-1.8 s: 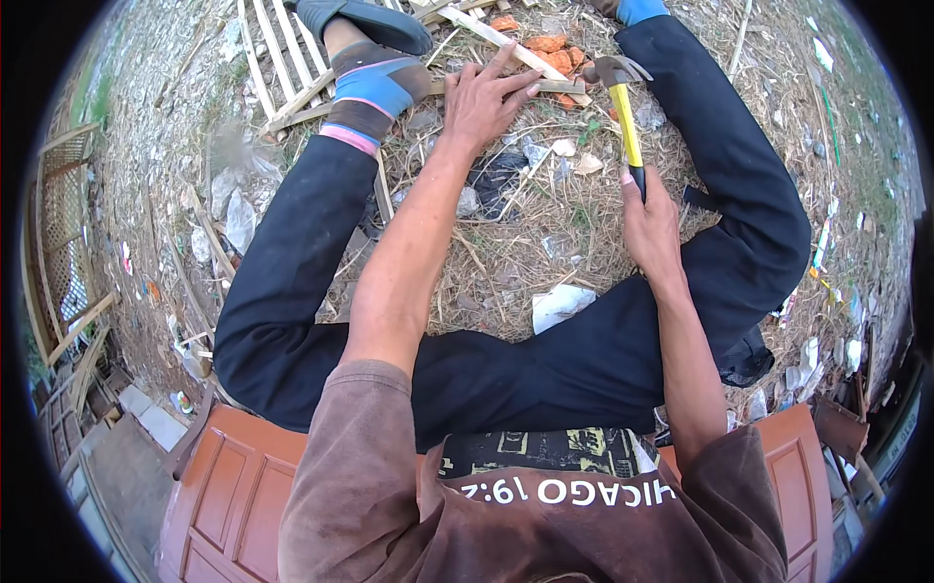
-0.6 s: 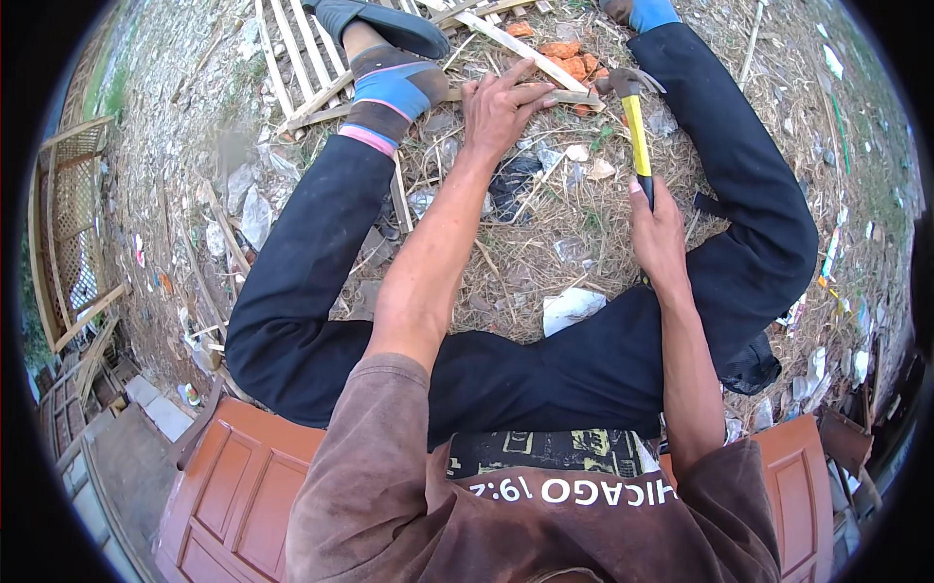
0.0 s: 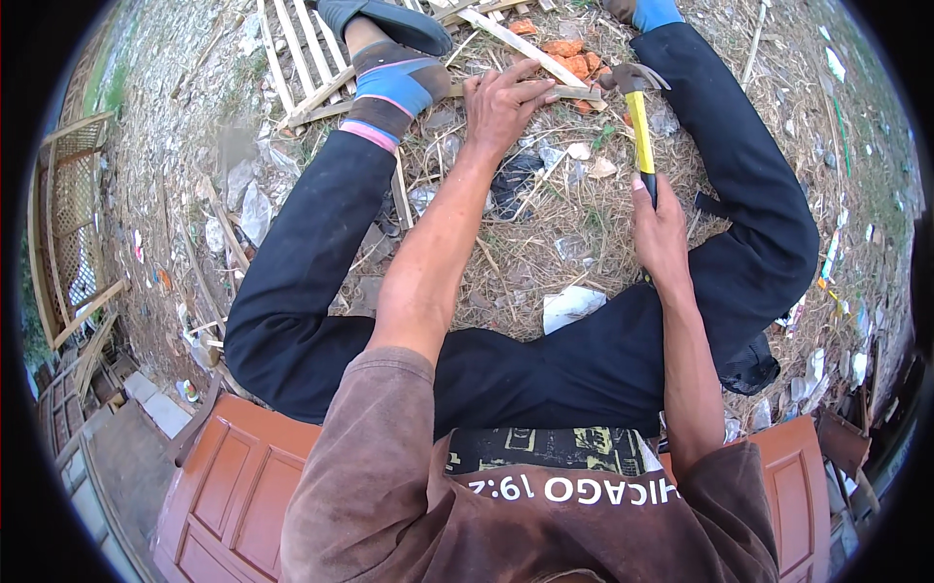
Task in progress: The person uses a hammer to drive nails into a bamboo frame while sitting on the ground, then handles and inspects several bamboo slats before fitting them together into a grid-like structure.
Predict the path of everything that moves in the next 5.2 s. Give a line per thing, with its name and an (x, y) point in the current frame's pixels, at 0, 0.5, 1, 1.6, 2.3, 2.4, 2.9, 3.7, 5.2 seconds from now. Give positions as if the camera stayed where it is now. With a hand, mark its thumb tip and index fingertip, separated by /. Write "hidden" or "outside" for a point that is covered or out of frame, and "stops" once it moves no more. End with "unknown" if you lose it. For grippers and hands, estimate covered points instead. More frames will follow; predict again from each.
claw hammer with yellow handle: (641, 131) (636, 128) (633, 124) (654, 89) (649, 112) (653, 88) (659, 75) (643, 72) (622, 73)
left hand: (550, 100)/(548, 86) (556, 95)/(549, 79) (558, 91)/(547, 63) (554, 92)/(545, 66) (557, 88)/(550, 62) (554, 90)/(547, 64) stops
right hand: (635, 181)/(638, 193) (632, 181)/(635, 190) (635, 177)/(643, 181) (651, 154)/(661, 162) (650, 157)/(663, 163) (656, 150)/(669, 156) (653, 142)/(668, 145) (646, 141)/(663, 140) (642, 140)/(659, 136)

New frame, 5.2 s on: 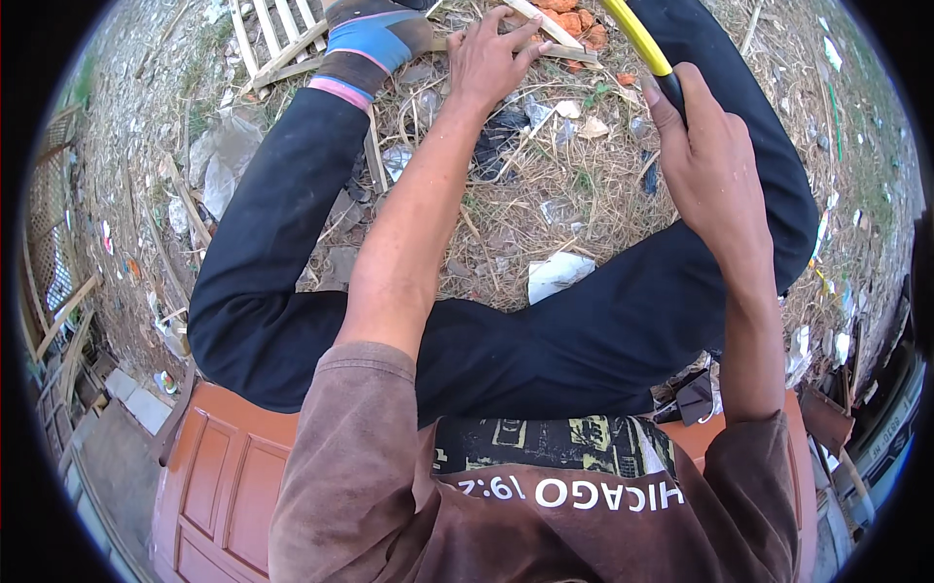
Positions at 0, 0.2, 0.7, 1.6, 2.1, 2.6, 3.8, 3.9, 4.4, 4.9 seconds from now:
claw hammer with yellow handle: (635, 29) (646, 64) (669, 48) (679, 88) (674, 89) (673, 88) (631, 96) (639, 82) (628, 91) (638, 82)
left hand: (543, 50)/(538, 22) (558, 51)/(554, 24) (555, 52)/(547, 23) (554, 68)/(537, 41) (550, 65)/(537, 41) (547, 61)/(530, 38) stops
right hand: (652, 100)/(670, 99) (668, 110)/(682, 111) (679, 110)/(690, 115) (678, 140)/(680, 153) (675, 141)/(678, 157) (672, 140)/(676, 156) (627, 143)/(636, 149) (632, 137)/(640, 143) stops

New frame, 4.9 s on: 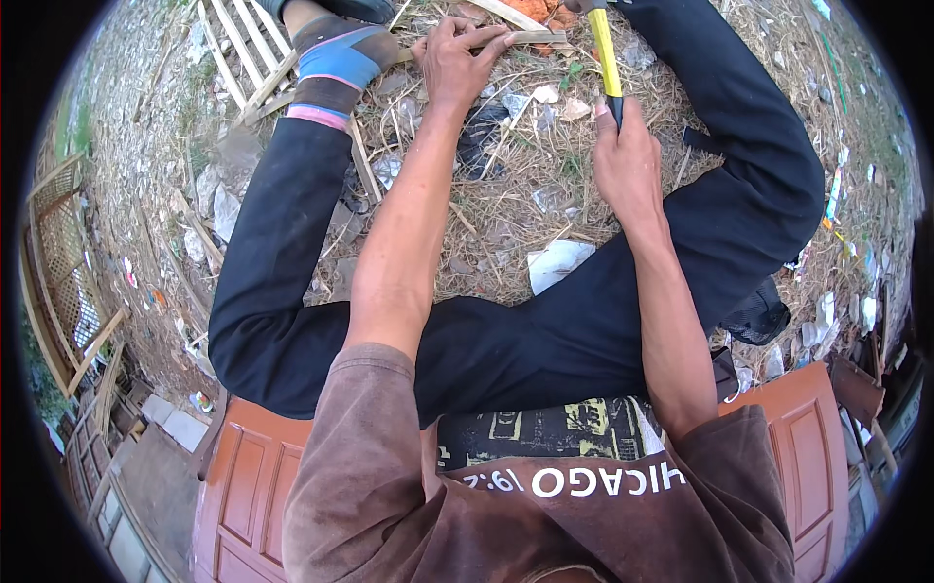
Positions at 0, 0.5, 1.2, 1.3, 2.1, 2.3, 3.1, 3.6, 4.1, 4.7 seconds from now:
claw hammer with yellow handle: (606, 52) (599, 68) (602, 71) (597, 71) (593, 66) (604, 55) (601, 70) (604, 33) (589, 26) (636, 20)
right hand: (602, 110)/(614, 116) (598, 116)/(607, 122) (598, 119)/(606, 128) (596, 119)/(605, 128) (593, 114)/(602, 123) (599, 103)/(607, 113) (594, 123)/(603, 131) (612, 87)/(631, 93) (621, 76)/(643, 73) (638, 73)/(658, 78)

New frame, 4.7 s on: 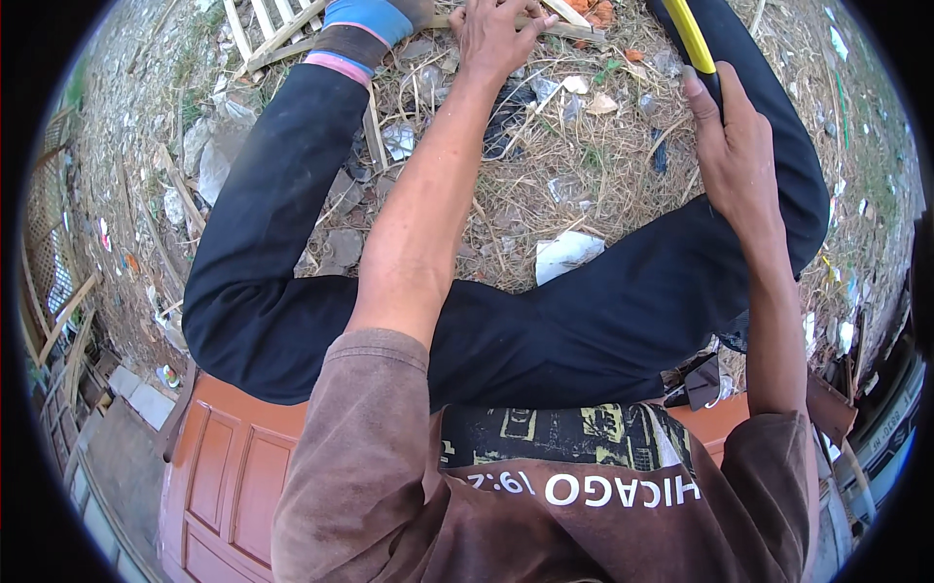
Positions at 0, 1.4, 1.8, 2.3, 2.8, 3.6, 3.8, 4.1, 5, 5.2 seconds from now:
claw hammer with yellow handle: (690, 34) (651, 56) (661, 48) (656, 50) (644, 38) (653, 49) (684, 15) (751, 63) (783, 111) (781, 114)
left hand: (546, 20)/(534, 12) (553, 22)/(538, 13) (559, 26)/(541, 14) (557, 27)/(538, 17) (555, 32)/(536, 23) (559, 26)/(540, 16) (555, 26)/(536, 16) (559, 43)/(545, 17) unknown
right hand: (684, 82)/(698, 90) (671, 100)/(689, 104) (680, 100)/(696, 103) (672, 107)/(688, 108) (667, 101)/(684, 103) (681, 95)/(697, 98) (699, 81)/(712, 80) (748, 124)/(742, 144) (762, 168)/(738, 175) (755, 170)/(736, 178)

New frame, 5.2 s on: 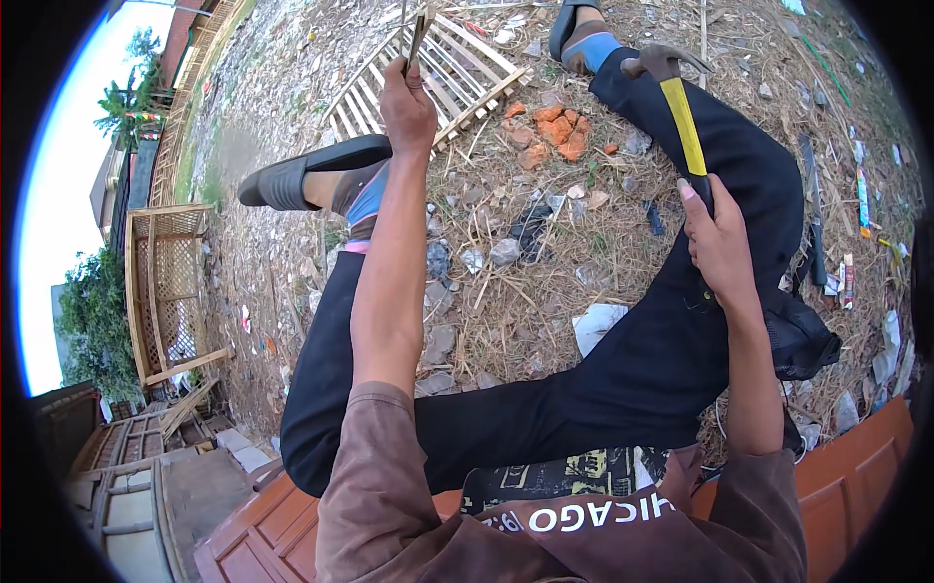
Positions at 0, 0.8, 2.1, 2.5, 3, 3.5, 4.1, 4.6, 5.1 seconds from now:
claw hammer with yellow handle: (684, 125) (682, 127) (655, 141) (656, 142) (655, 141) (655, 140) (631, 152) (635, 161) (637, 165)
pair of bamboo slats joined in a V: (413, 44) (396, 55) (568, 141) (572, 140) (573, 139) (573, 142) (581, 142) stops
left hand: (417, 64)/(407, 58) (393, 84)/(385, 75) (557, 154)/(553, 144) (562, 152)/(558, 142) (558, 148)/(556, 143) (560, 155)/(559, 143) (566, 157)/(564, 144) stops
right hand: (684, 185)/(687, 203) (674, 197)/(686, 205) (667, 199)/(677, 211) (666, 197)/(677, 210) (663, 196)/(677, 210) (659, 195)/(675, 208) (638, 207)/(649, 203) (642, 203)/(646, 213) (641, 208)/(645, 221)

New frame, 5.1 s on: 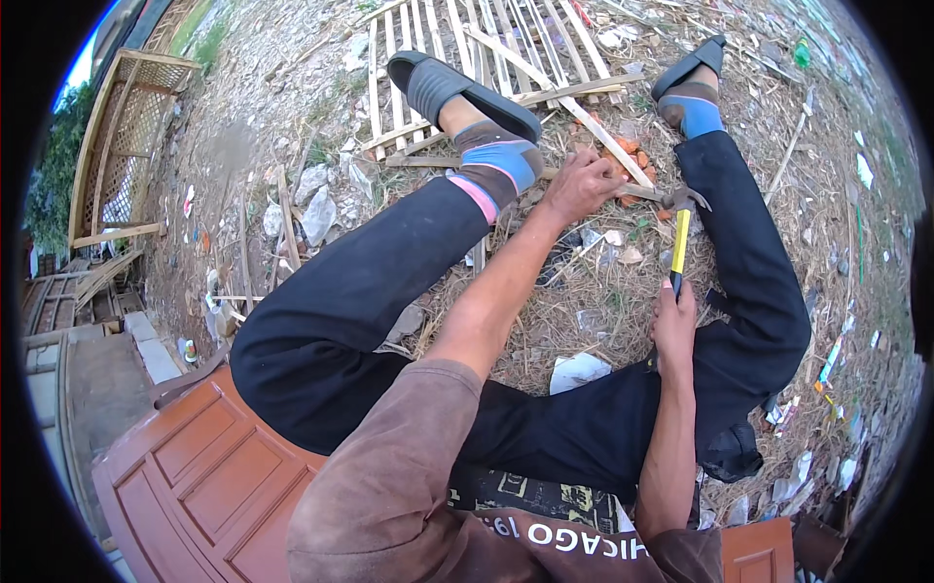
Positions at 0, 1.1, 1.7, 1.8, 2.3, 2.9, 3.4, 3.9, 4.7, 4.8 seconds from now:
claw hammer with yellow handle: (680, 242) (685, 233) (683, 230) (682, 223) (683, 213) (687, 194) (690, 184) (682, 210) (689, 201) (702, 186)
left hand: (616, 196)/(623, 184) (616, 192)/(618, 181) (619, 189)/(619, 177) (619, 190)/(619, 179) (622, 188)/(615, 171) stops
right hand: (665, 283)/(660, 294) (662, 270)/(667, 276) (664, 268)/(667, 274) (666, 267)/(670, 272) (690, 259)/(702, 262) (704, 247)/(719, 251) (693, 242)/(708, 244) (697, 248)/(709, 253) (700, 249)/(715, 255) (697, 232)/(713, 240)

